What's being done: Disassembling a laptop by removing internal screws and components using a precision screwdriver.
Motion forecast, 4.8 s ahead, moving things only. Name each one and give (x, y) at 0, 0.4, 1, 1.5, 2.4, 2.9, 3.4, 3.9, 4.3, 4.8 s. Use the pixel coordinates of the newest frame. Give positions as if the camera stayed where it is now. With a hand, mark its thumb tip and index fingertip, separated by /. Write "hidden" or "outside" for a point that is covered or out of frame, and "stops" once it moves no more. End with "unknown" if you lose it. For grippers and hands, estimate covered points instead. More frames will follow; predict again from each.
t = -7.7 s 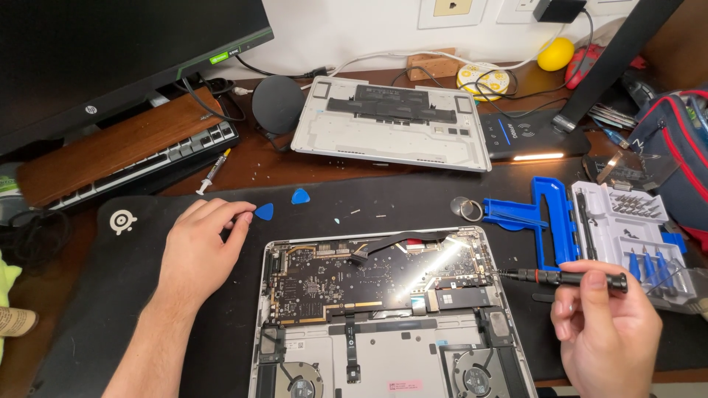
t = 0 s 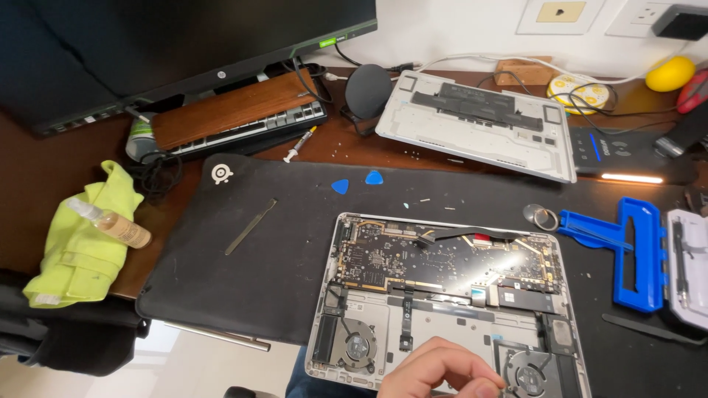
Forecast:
black precision screwdriver: hidden (616, 382) (542, 149) (546, 168) (547, 170) (564, 160) (556, 162) (547, 165) (540, 171) (540, 171)
left hand: (496, 376)/(500, 379) (509, 341)/(514, 337) (475, 160)/(476, 150) (459, 168)/(465, 159) (463, 174)/(461, 167) (461, 166)/(458, 162) (463, 172)/(461, 165) (466, 170)/(464, 167) (460, 158)/(463, 164) (462, 162)/(464, 161)

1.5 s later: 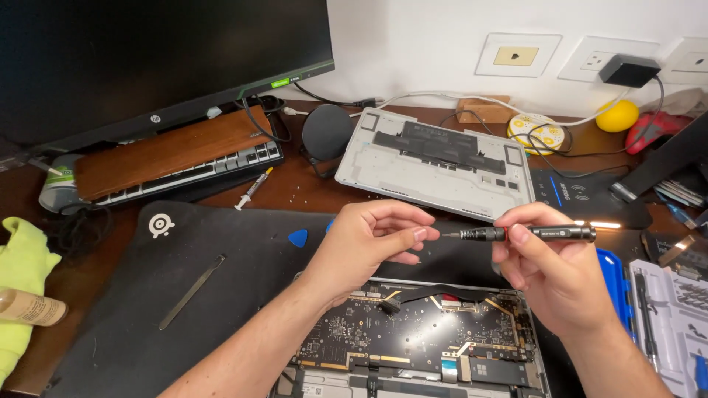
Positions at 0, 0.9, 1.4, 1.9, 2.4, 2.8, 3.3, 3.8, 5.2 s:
black precision screwdriver: (518, 233) (518, 236) (535, 224) (527, 228) (518, 233) (511, 240) (512, 239) (507, 239) (591, 249)
left hand: (426, 234)/(432, 222) (431, 241)/(428, 233) (428, 231)/(424, 226) (430, 238)/(427, 228) (433, 236)/(431, 231) (427, 223)/(430, 227) (428, 227)/(431, 223) (430, 228)/(431, 224) (453, 264)/(460, 260)
right hand: (512, 231)/(499, 227) (519, 233)/(500, 229) (542, 218)/(523, 217) (531, 222)/(513, 221) (520, 231)/(502, 224) (505, 244)/(494, 232) (505, 243)/(496, 231) (495, 243)/(490, 229) (594, 244)/(570, 243)

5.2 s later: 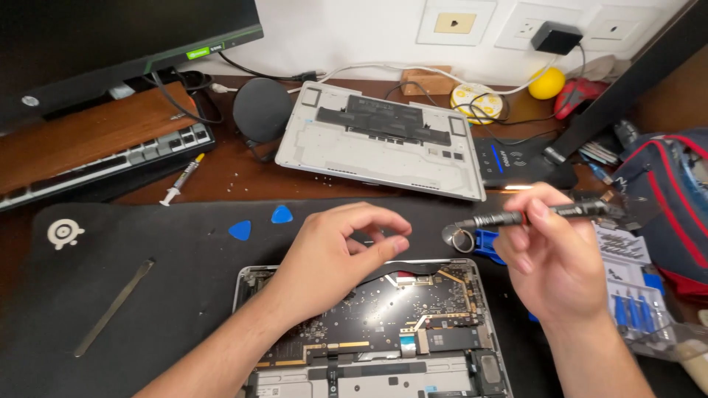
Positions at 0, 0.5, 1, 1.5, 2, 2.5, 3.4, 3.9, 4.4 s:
black precision screwdriver: (531, 216) (537, 257) (525, 258) (510, 249) (520, 247) (537, 243) (497, 220) (502, 219) (508, 217)
left hand: (404, 244)/(410, 238) (425, 333)/(428, 302) (422, 330)/(429, 297) (423, 330)/(430, 296) (421, 329)/(429, 297) (418, 321)/(427, 296) (399, 259)/(399, 266) (185, 281)/(187, 280) (197, 322)/(200, 326)
right hand: (534, 210)/(512, 212) (528, 241)/(515, 262) (511, 243)/(507, 263) (481, 256)/(491, 259) (489, 245)/(501, 261) (527, 223)/(526, 246) (512, 195)/(495, 211) unknown

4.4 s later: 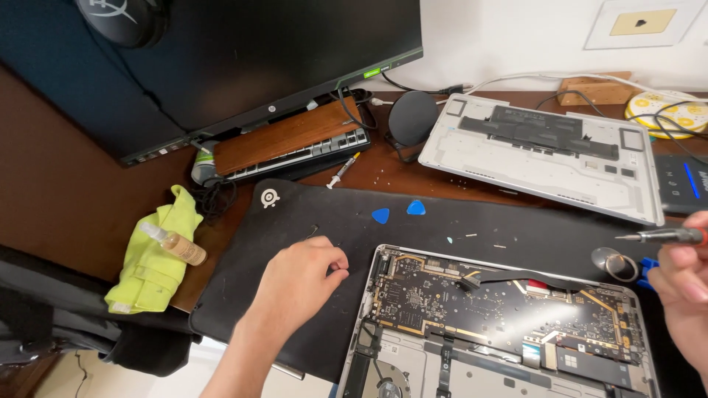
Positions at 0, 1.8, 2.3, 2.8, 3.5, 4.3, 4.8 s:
black precision screwdriver: (680, 235) hidden hidden hidden outside outside (659, 260)

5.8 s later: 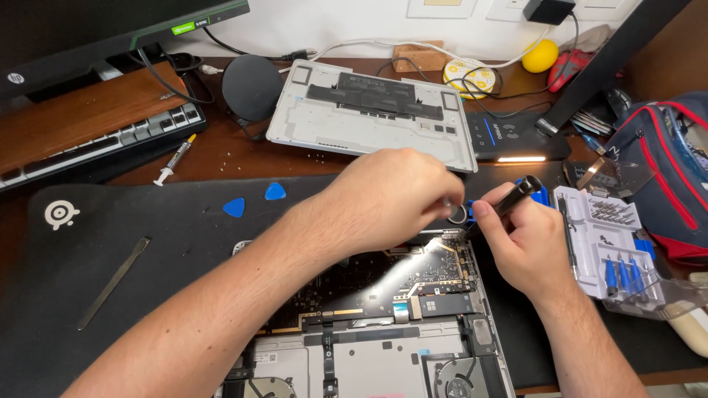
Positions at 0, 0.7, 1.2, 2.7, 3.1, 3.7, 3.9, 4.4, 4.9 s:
black precision screwdriver: (501, 207) (503, 208) (518, 205) hidden (530, 220) (536, 213) (537, 212) stops
left hand: (445, 211)/(446, 212) (419, 270)/(427, 263) (409, 263)/(436, 261) (284, 186)/(267, 166) (281, 193)/(326, 194) (284, 204)/(335, 192) (289, 207)/(340, 196) (294, 213)/(340, 200) (342, 225)/(373, 198)
right hand: (480, 205)/(482, 217) (485, 201)/(483, 214) (508, 193)/(500, 215) unknown

